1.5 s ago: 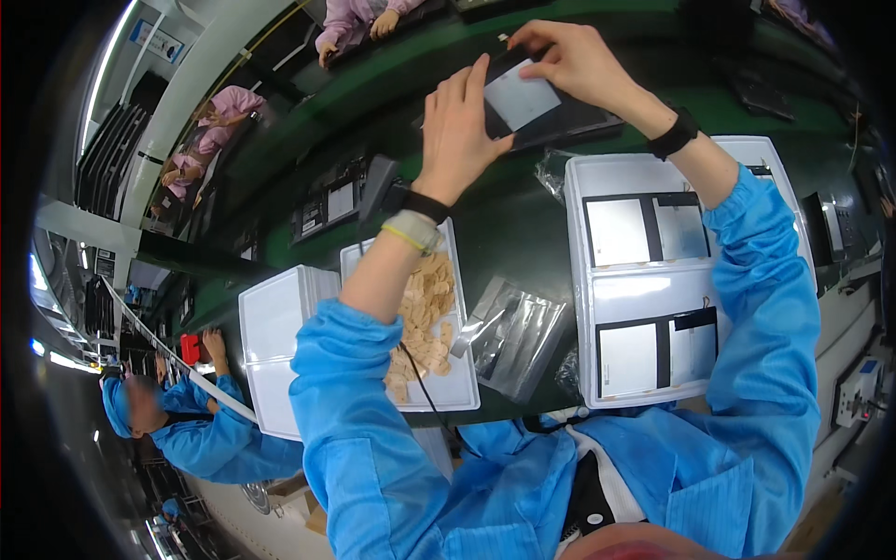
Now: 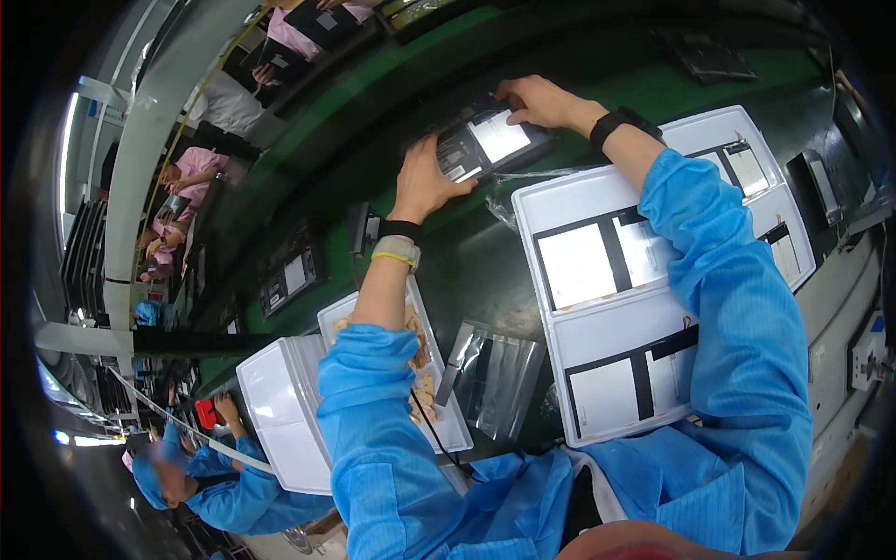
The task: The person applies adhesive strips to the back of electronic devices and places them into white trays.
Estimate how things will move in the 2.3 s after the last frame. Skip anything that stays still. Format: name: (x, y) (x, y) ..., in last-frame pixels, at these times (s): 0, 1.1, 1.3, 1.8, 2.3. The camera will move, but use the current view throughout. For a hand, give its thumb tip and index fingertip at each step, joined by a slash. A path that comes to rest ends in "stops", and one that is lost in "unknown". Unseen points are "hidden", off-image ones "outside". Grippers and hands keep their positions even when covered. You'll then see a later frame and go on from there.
silver battery with black edging: (500, 136) (480, 152) (472, 156) (455, 176) (431, 208)
black open-backed tablet: (483, 146) (465, 157) (454, 159) (419, 192) (419, 192)
clear anti-static plastic bag: (491, 381) (491, 381) (491, 381) (499, 381) (404, 303)
left hand: (471, 178)/(438, 127) (480, 181)/(435, 146) (453, 189)/(422, 164) (496, 405)/(467, 363) (391, 368)/(396, 355)
right hand: (513, 120)/(501, 95) (523, 155)/(491, 109) (518, 150)/(491, 111) (429, 235)/(408, 217) (386, 277)/(408, 301)

